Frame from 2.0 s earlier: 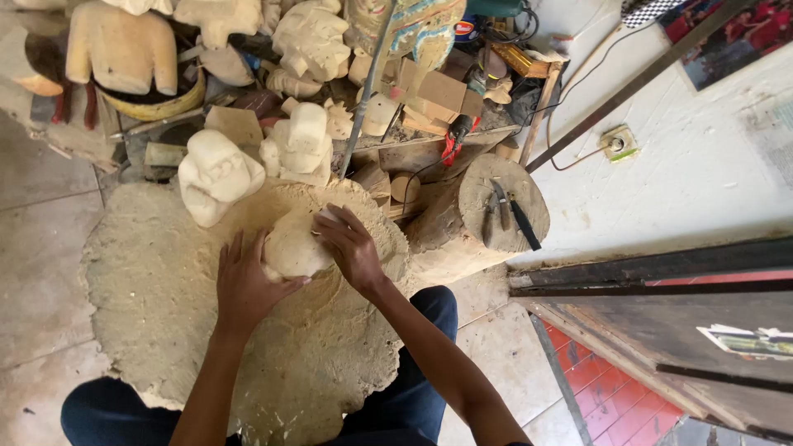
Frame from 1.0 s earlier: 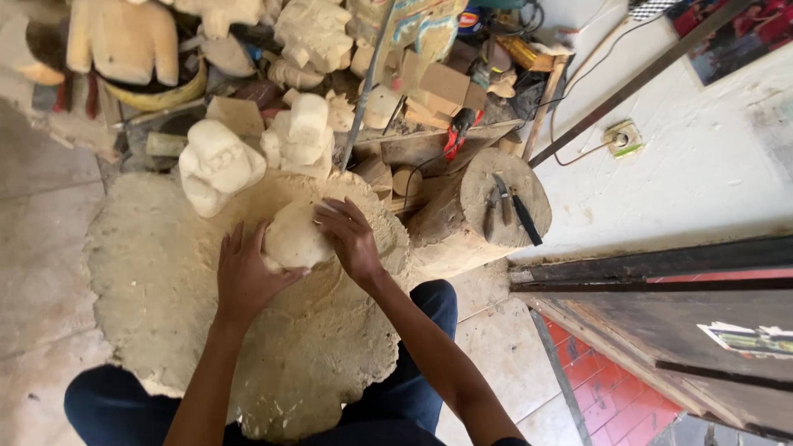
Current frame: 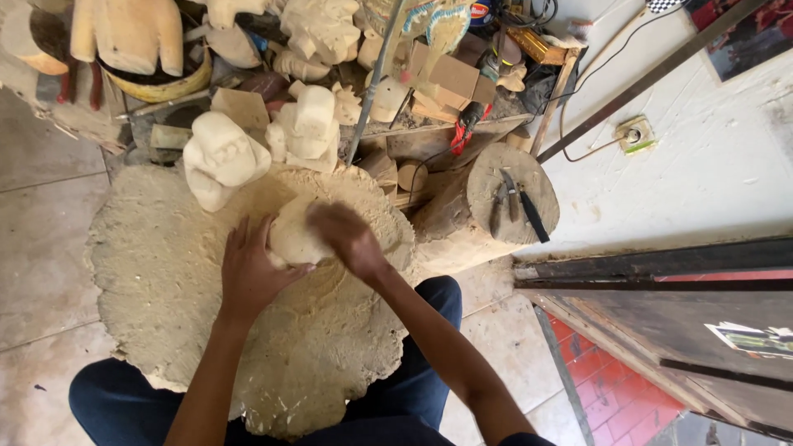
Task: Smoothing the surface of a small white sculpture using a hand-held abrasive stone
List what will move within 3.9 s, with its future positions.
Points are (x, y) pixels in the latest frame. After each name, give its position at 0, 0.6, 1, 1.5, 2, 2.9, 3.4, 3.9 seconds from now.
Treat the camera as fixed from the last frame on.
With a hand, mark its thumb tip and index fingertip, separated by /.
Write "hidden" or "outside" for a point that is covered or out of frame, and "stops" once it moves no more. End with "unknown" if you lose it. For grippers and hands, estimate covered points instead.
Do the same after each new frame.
small grey-white abrasive piece: hidden (300, 236) (295, 237) (314, 210) (315, 216) (308, 219) (323, 204) (292, 231)
left hand: (311, 271)/(271, 216) (311, 271)/(268, 208) (304, 275)/(276, 214) (306, 270)/(264, 214) (307, 271)/(263, 214) (302, 269)/(263, 215) (298, 267)/(256, 212) (293, 271)/(259, 238)
right hand: (317, 230)/(309, 221) (294, 264)/(292, 254) (296, 261)/(290, 255) (309, 232)/(304, 224) (315, 239)/(310, 228) (314, 243)/(305, 232) (327, 236)/(319, 227) (282, 263)/(277, 248)

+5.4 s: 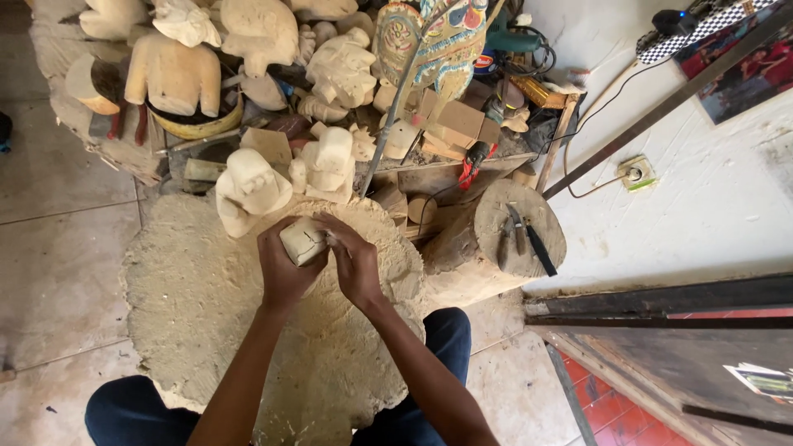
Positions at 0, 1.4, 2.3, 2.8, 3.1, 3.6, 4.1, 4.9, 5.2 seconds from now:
small grey-white abrasive piece: (331, 238) hidden (324, 234) (323, 239) (342, 226) (317, 242) (354, 225) (331, 250) (329, 255)
left hand: (327, 249)/(292, 221) (330, 257)/(295, 218) (330, 274)/(307, 235) (333, 278)/(308, 235) (330, 276)/(305, 231) (329, 276)/(306, 234) (333, 262)/(298, 230) (332, 252)/(296, 229) (329, 250)/(297, 227)
right hand: (329, 235)/(315, 224) (350, 220)/(341, 211) (307, 264)/(299, 250) (314, 267)/(302, 254) (338, 232)/(329, 222) (322, 265)/(313, 253) (349, 239)/(340, 224) (339, 254)/(318, 243) (340, 257)/(319, 249)

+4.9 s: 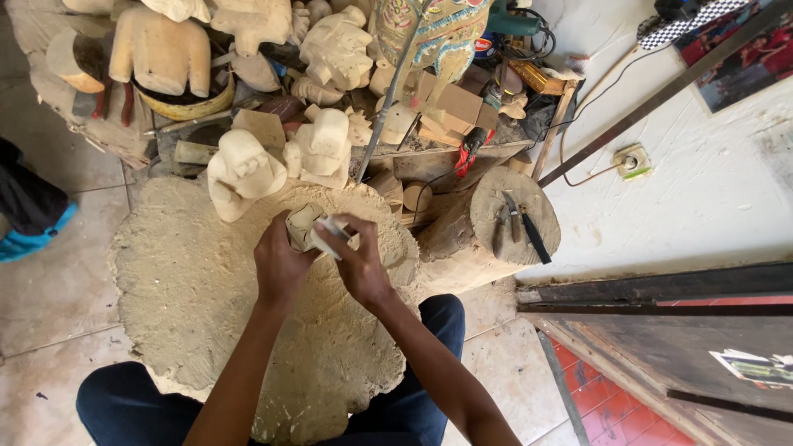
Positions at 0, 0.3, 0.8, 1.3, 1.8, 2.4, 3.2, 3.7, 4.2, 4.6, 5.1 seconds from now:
small grey-white abrasive piece: (328, 237) (326, 241) (357, 203) (332, 231) (321, 239) (354, 210) (337, 222) (324, 237) (322, 237) (352, 206) (329, 231)
left hand: (328, 239)/(292, 215) (325, 237)/(294, 213) (333, 239)/(290, 213) (326, 241)/(291, 213) (323, 237)/(292, 213) (331, 237)/(291, 214) (331, 239)/(291, 214) (329, 241)/(296, 213) (329, 240)/(292, 213) (334, 238)/(291, 212) (318, 261)/(301, 196)
right hand: (336, 241)/(315, 229) (337, 244)/(316, 235) (354, 218)/(344, 204) (334, 239)/(319, 229) (334, 243)/(312, 234) (352, 219)/(337, 208) (342, 220)/(330, 212) (329, 244)/(316, 235) (324, 242)/(313, 234) (350, 217)/(342, 206) (326, 245)/(318, 233)

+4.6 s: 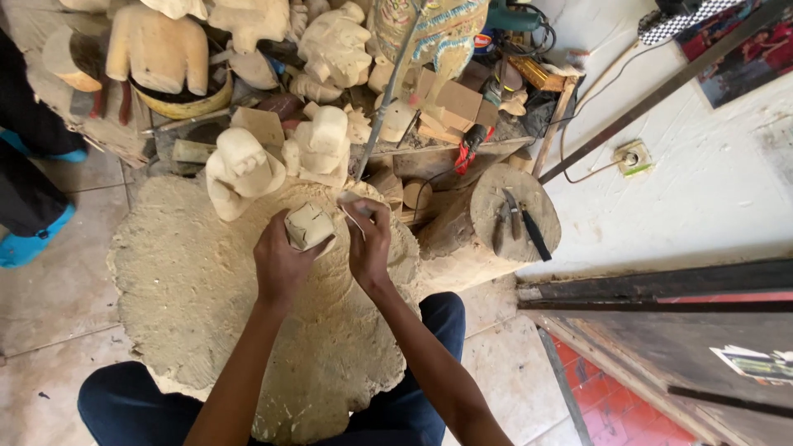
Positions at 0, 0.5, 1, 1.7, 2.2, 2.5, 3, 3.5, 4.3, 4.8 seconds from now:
small grey-white abrasive piece: (352, 204) (329, 230) (330, 224) (318, 217) (326, 233) (331, 226) (356, 217) (326, 228) (327, 234) (328, 211)
left hand: (334, 236)/(290, 211) (317, 260)/(300, 194) (325, 254)/(311, 210) (321, 254)/(307, 211) (326, 255)/(309, 211) (325, 254)/(306, 213) (322, 251)/(299, 209) (323, 248)/(301, 207) (328, 251)/(305, 208) (320, 243)/(293, 202)
right hand: (349, 215)/(341, 204) (325, 243)/(317, 231) (329, 234)/(321, 226) (320, 232)/(311, 219) (322, 245)/(314, 232) (331, 243)/(321, 231) (356, 226)/(347, 214) (329, 239)/(320, 222) (330, 243)/(323, 233) (334, 226)/(324, 215)

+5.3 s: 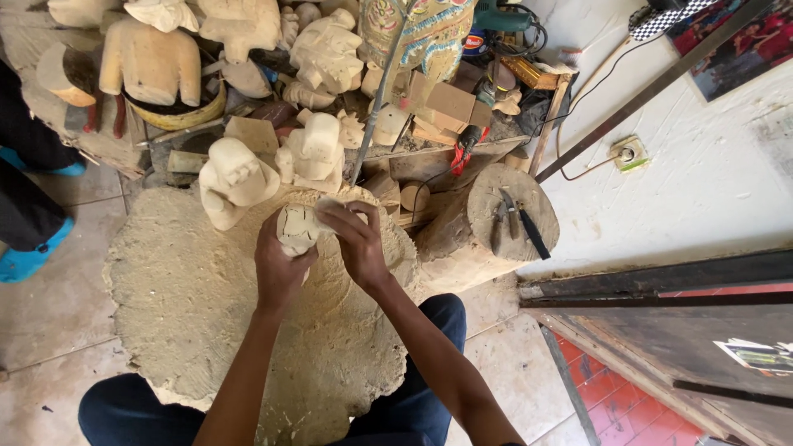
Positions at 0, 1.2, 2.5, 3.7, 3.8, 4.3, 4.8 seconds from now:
small pale carved sculpture: (297, 230) (294, 237) (313, 240) (306, 259) stops
small grey-white abrasive piece: (326, 211) (323, 215) (360, 207) (326, 232) stops
left hand: (314, 249)/(286, 207) (314, 250)/(278, 197) (321, 260)/(309, 199) (320, 276)/(295, 225) stops
right hand: (331, 222)/(318, 214) (331, 230)/(321, 218) (360, 213)/(349, 205) (337, 241)/(325, 228) (338, 241)/(327, 232) (337, 227)/(330, 216) (335, 235)/(325, 223)

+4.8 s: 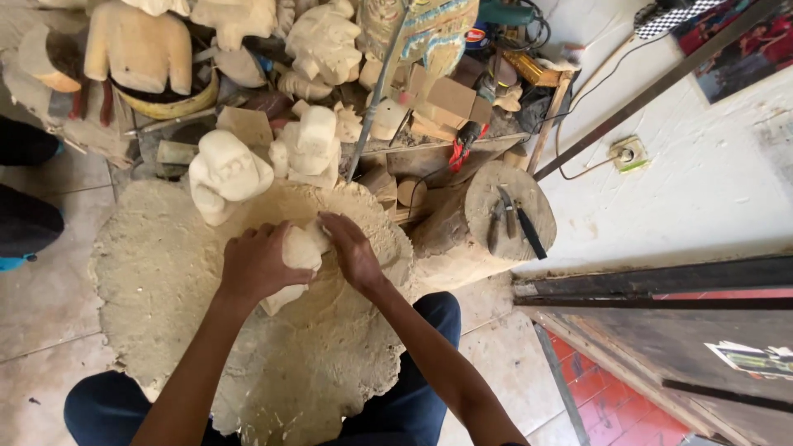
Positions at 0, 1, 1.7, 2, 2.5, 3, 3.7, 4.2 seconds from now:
right hand: (329, 236)/(319, 223) (321, 247)/(307, 236) (323, 233)/(318, 221) (321, 240)/(313, 230) (332, 226)/(325, 218) (329, 234)/(324, 224) (324, 250)/(315, 240) (322, 241)/(313, 232)

